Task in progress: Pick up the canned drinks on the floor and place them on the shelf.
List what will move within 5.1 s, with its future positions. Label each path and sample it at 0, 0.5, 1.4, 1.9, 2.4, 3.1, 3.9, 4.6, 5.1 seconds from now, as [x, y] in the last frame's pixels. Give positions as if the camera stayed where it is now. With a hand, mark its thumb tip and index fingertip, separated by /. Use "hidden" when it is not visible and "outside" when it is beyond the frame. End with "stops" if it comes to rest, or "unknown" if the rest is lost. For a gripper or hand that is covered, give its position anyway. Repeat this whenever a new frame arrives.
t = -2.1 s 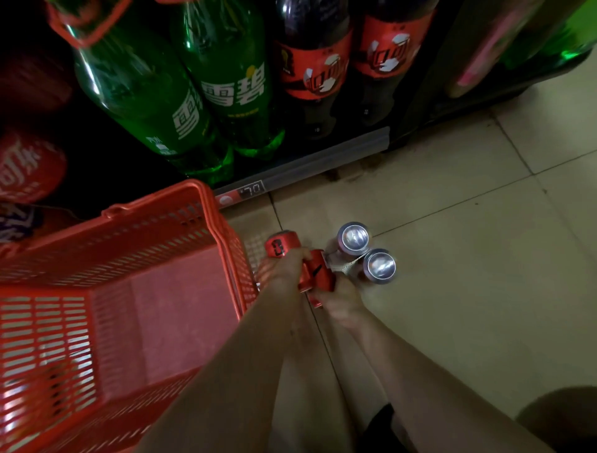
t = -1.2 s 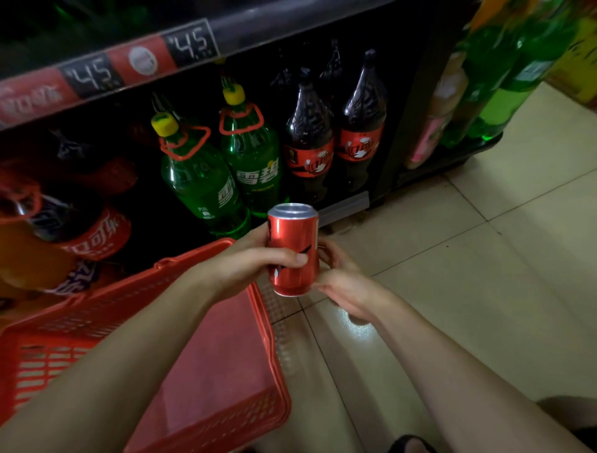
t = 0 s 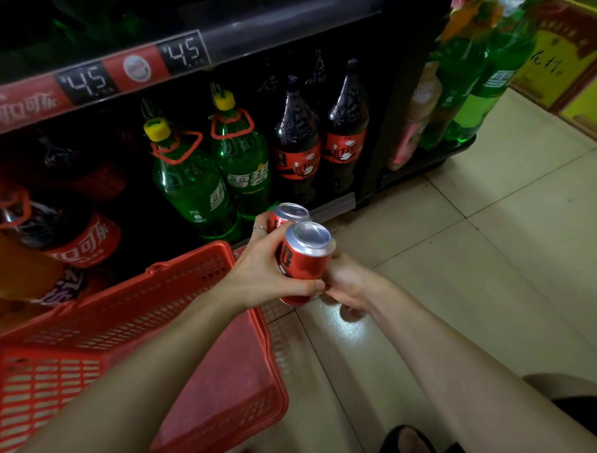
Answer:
red cola can: [304, 262] [307, 268] [307, 254] [295, 217] hidden hidden hidden hidden hidden
red cola can: [287, 219] [289, 222] [282, 220] [258, 169] hidden hidden hidden hidden hidden
red cola can: [352, 313] [352, 313] [360, 297] [370, 247] hidden hidden hidden hidden hidden
left hand: [320, 290]/[317, 229] [319, 297]/[321, 239] [331, 277]/[319, 228] [329, 246]/[307, 177] unknown
right hand: [296, 259]/[298, 266] [292, 264]/[282, 268] [352, 305]/[362, 284] [368, 252]/[369, 234] unknown

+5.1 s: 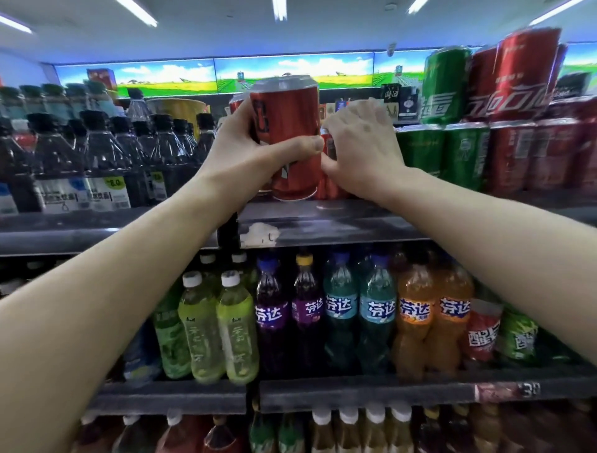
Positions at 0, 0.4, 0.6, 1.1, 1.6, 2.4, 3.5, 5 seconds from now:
red cola can: [287, 137] [290, 143] [297, 137] [327, 81] [372, 35] [367, 88] stops
red cola can: [239, 105] [246, 112] [250, 107] [282, 72] [297, 62] [326, 86] [325, 90] [325, 94]
left hand: [316, 143]/[296, 114] [319, 147]/[299, 118] [328, 135]/[306, 111] [350, 68]/[334, 61] [295, 29]/[318, 15] [329, 74]/[318, 29] [330, 75]/[308, 52] [335, 95]/[313, 77]
right hand: [317, 149]/[332, 129] [336, 116]/[321, 104] [304, 96]/[294, 118] [307, 58]/[311, 66] [357, 6]/[367, 16] [348, 65]/[359, 79] [349, 58]/[366, 82] [345, 72]/[365, 83]

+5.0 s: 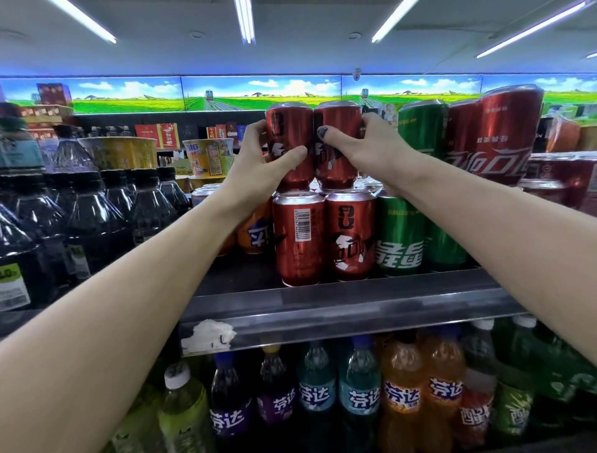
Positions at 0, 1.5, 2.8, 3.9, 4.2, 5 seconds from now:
orange Fanta can: hidden outside outside outside outside [7, 374]
orange Fanta can: hidden outside outside outside outside [187, 425]
left hand: [301, 149]/[276, 126] outside outside outside outside [167, 268]/[137, 207]
right hand: [312, 127]/[335, 133] outside/[278, 438] outside outside outside [191, 251]/[260, 213]

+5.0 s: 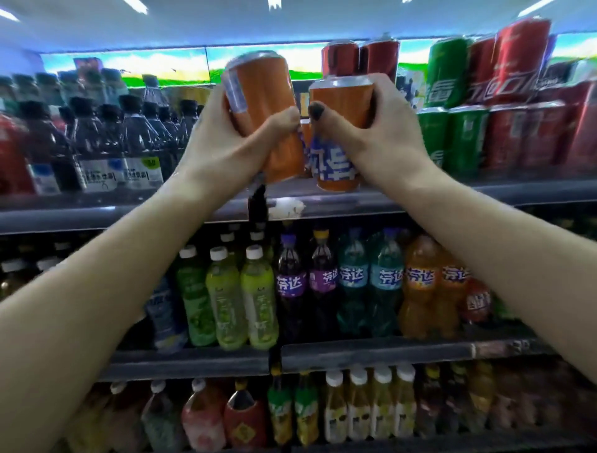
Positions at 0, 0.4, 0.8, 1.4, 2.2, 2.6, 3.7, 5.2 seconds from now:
orange Fanta can: [266, 115] [260, 121] [258, 142] [267, 148] [273, 149] [293, 143] stops
orange Fanta can: [339, 133] [309, 129] [294, 142] [299, 145] [299, 140] [316, 141] stops
left hand: [300, 108]/[265, 91] [289, 113]/[258, 101] [284, 140]/[257, 128] [287, 154]/[256, 131] [277, 159]/[257, 140] [289, 143]/[279, 147] outside outside
right hand: [311, 100]/[340, 93] [293, 108]/[316, 85] [283, 127]/[304, 110] [302, 137]/[310, 110] [291, 162]/[291, 172] [318, 140]/[312, 138] outside outside

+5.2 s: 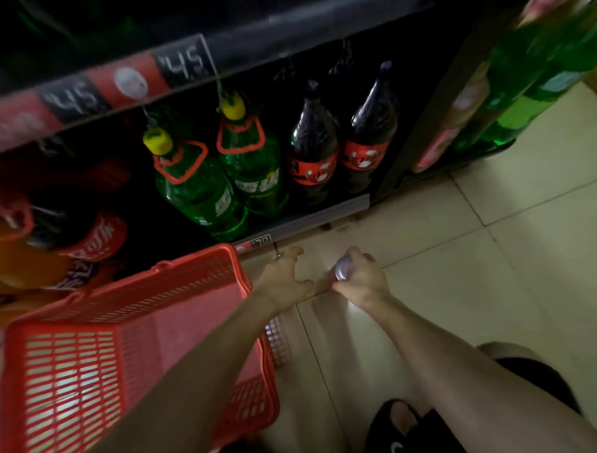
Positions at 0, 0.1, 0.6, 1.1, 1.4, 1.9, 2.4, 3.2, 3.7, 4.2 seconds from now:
red cola can: [340, 272] [343, 258] hidden hidden hidden hidden hidden hidden hidden hidden
left hand: [311, 285]/[301, 250] [303, 279]/[291, 239] unknown
right hand: [335, 285]/[343, 261] [329, 269]/[351, 242] unknown

